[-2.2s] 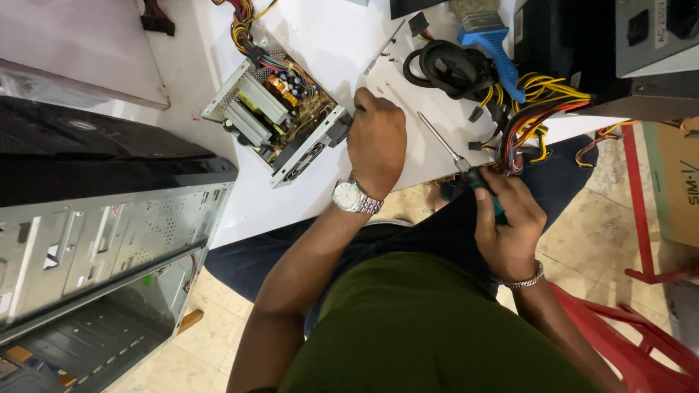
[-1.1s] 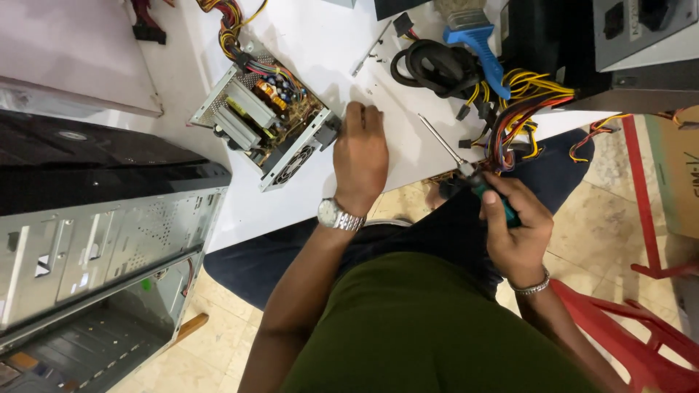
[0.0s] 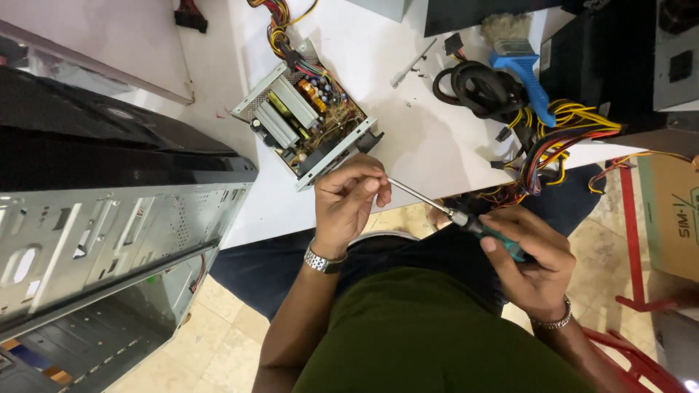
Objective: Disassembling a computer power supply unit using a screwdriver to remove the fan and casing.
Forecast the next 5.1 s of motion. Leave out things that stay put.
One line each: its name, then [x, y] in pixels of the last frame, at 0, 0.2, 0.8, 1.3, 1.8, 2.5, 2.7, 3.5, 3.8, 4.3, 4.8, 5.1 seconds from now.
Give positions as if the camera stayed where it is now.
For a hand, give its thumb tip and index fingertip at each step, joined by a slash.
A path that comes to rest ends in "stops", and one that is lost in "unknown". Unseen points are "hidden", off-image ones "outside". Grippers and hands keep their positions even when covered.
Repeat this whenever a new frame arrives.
green-handled screwdriver: [459, 217] [459, 217] [467, 224] [487, 204] [464, 199] [455, 199] [454, 198] [448, 169] [447, 167] [440, 187] [431, 195] [428, 197]
open power supply unit: [305, 120] [305, 120] [305, 120] [305, 120] [304, 119] [308, 114] [308, 116] [307, 111] [307, 111] [310, 124] [315, 132] [314, 132]
small screw: [386, 178] [387, 178] [396, 193] [422, 151] [401, 149] [391, 155] [391, 154] [396, 123] [396, 121] hidden hidden hidden
left hand: [374, 179]/[378, 171] [380, 180]/[384, 172] [391, 197]/[398, 192] [391, 157]/[362, 113] [391, 136]/[372, 112] [394, 139]/[380, 102] [393, 134]/[385, 102] [383, 125]/[382, 100] [383, 127]/[383, 102] [383, 142]/[386, 121] stops
right hand: [484, 237]/[485, 224] [482, 237]/[484, 225] [500, 239]/[492, 223] [521, 224]/[511, 210] [496, 208]/[484, 200] [486, 210]/[475, 201] [485, 207]/[476, 198] [477, 184]/[468, 174] [472, 181]/[466, 172] [460, 195]/[449, 192] [423, 224]/[448, 193] [422, 221]/[439, 189]

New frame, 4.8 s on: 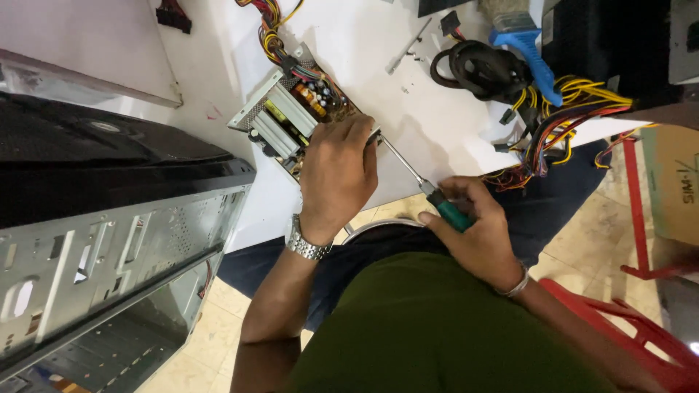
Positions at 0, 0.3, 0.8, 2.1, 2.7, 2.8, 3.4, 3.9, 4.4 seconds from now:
left hand: [373, 141]/[374, 117] [372, 140]/[371, 120] [370, 139]/[372, 119] [373, 141]/[376, 120] [375, 141]/[379, 118] [375, 142]/[379, 118] [369, 138]/[372, 111] [372, 131]/[377, 94] [369, 129]/[373, 93]
right hand: [420, 217]/[444, 184] [418, 214]/[434, 180] [426, 198]/[425, 195] [445, 191]/[439, 204] [446, 188]/[431, 208] [440, 206]/[433, 199] [430, 202]/[441, 184] [453, 185]/[437, 178] [440, 191]/[439, 179]

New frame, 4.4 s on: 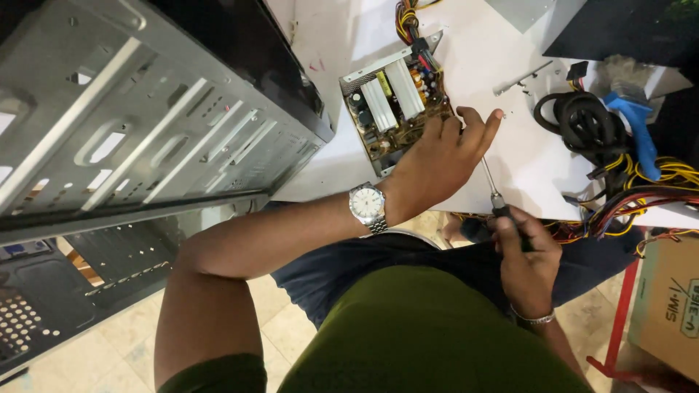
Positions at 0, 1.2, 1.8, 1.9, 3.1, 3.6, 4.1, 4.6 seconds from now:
green-handled screwdriver: [497, 200] [508, 199] [512, 202] [523, 201] [556, 217] [513, 235] [506, 241] [508, 229]
small screw: hidden hidden hidden hidden [529, 159] [462, 188] [454, 196] [464, 169]
left hand: [471, 137]/[498, 105] [464, 150]/[484, 122] [461, 144]/[477, 118] [466, 134]/[481, 108] [525, 159]/[530, 158] [454, 185]/[458, 187] [446, 189]/[445, 192] [463, 185]/[455, 177]
right hand: [506, 220]/[505, 209] [503, 219]/[523, 206] [508, 223]/[517, 208] [526, 223]/[535, 209] [556, 236]/[571, 224] [522, 253]/[534, 235] [513, 253]/[525, 237] [512, 247]/[523, 232]

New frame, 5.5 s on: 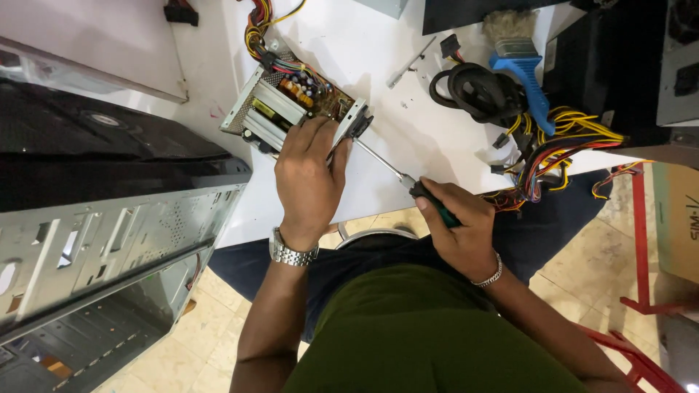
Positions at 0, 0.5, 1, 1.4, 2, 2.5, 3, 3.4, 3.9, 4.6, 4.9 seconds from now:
right hand: [421, 197]/[421, 179] [419, 196]/[418, 179] [417, 205]/[424, 183] [416, 203]/[425, 189] [428, 190]/[418, 206] [418, 190]/[417, 180] [417, 196]/[423, 183] [420, 194]/[412, 203] [424, 194]/[433, 181] [419, 187]/[426, 172] [416, 192]/[421, 175]

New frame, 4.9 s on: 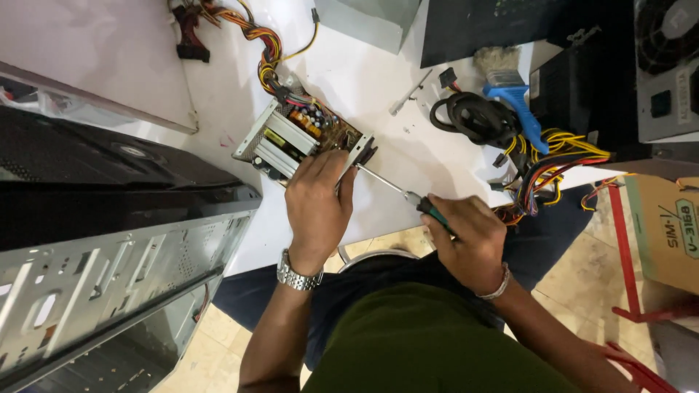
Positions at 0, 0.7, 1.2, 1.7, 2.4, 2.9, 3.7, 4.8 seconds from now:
green-handled screwdriver: [412, 198] [405, 203] [405, 200] [404, 198] [443, 193] [489, 172] [496, 175] [491, 178]
left hand: [353, 166]/[352, 152] [352, 164]/[347, 150] [350, 164]/[346, 148] [350, 162]/[344, 147] [358, 163]/[344, 143] [431, 120]/[432, 106] [434, 105]/[433, 105] [426, 116]/[423, 119]
right hand: [421, 213]/[426, 197] [423, 214]/[416, 186] [419, 222]/[424, 204] [425, 207]/[418, 198] [453, 213]/[452, 205] [488, 191]/[497, 184] [498, 194]/[504, 186] [490, 197]/[496, 190]

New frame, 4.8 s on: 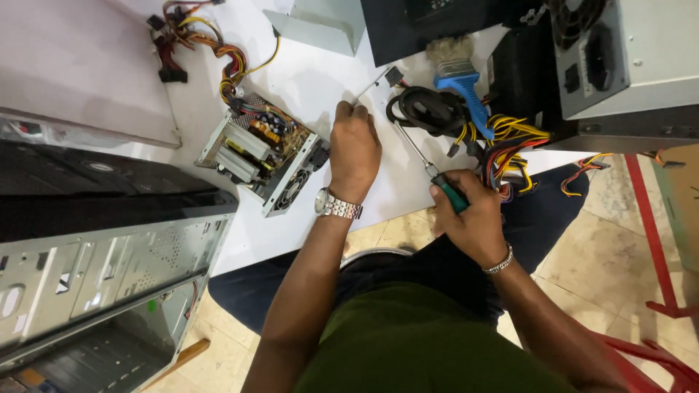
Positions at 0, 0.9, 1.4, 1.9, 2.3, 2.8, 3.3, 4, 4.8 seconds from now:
green-handled screwdriver: [431, 170] [405, 215] [394, 219] [396, 219] [399, 214] [399, 210] [377, 196] [368, 219] [352, 217]
open power supply unit: [260, 152] [260, 152] [260, 152] [260, 152] [260, 152] [257, 154] [255, 155] [248, 163] [249, 167]
small screw: hidden [348, 184] [343, 181] [346, 181] [349, 173] [348, 167] [329, 157] [308, 177] [300, 180]
left hand: [369, 117]/[367, 120] [341, 191]/[345, 177] [335, 183]/[342, 176] [338, 184]/[342, 174] [356, 203]/[342, 167] [322, 162]/[289, 137] [316, 157]/[290, 137] [298, 181]/[272, 146] [302, 188]/[279, 156]
right hand: [432, 190]/[437, 182] [410, 231]/[415, 218] [399, 231]/[406, 215] [404, 234]/[409, 218] [408, 231]/[409, 216] [407, 227]/[410, 213] [383, 211]/[387, 195] [376, 236]/[376, 212] [362, 233]/[360, 207]

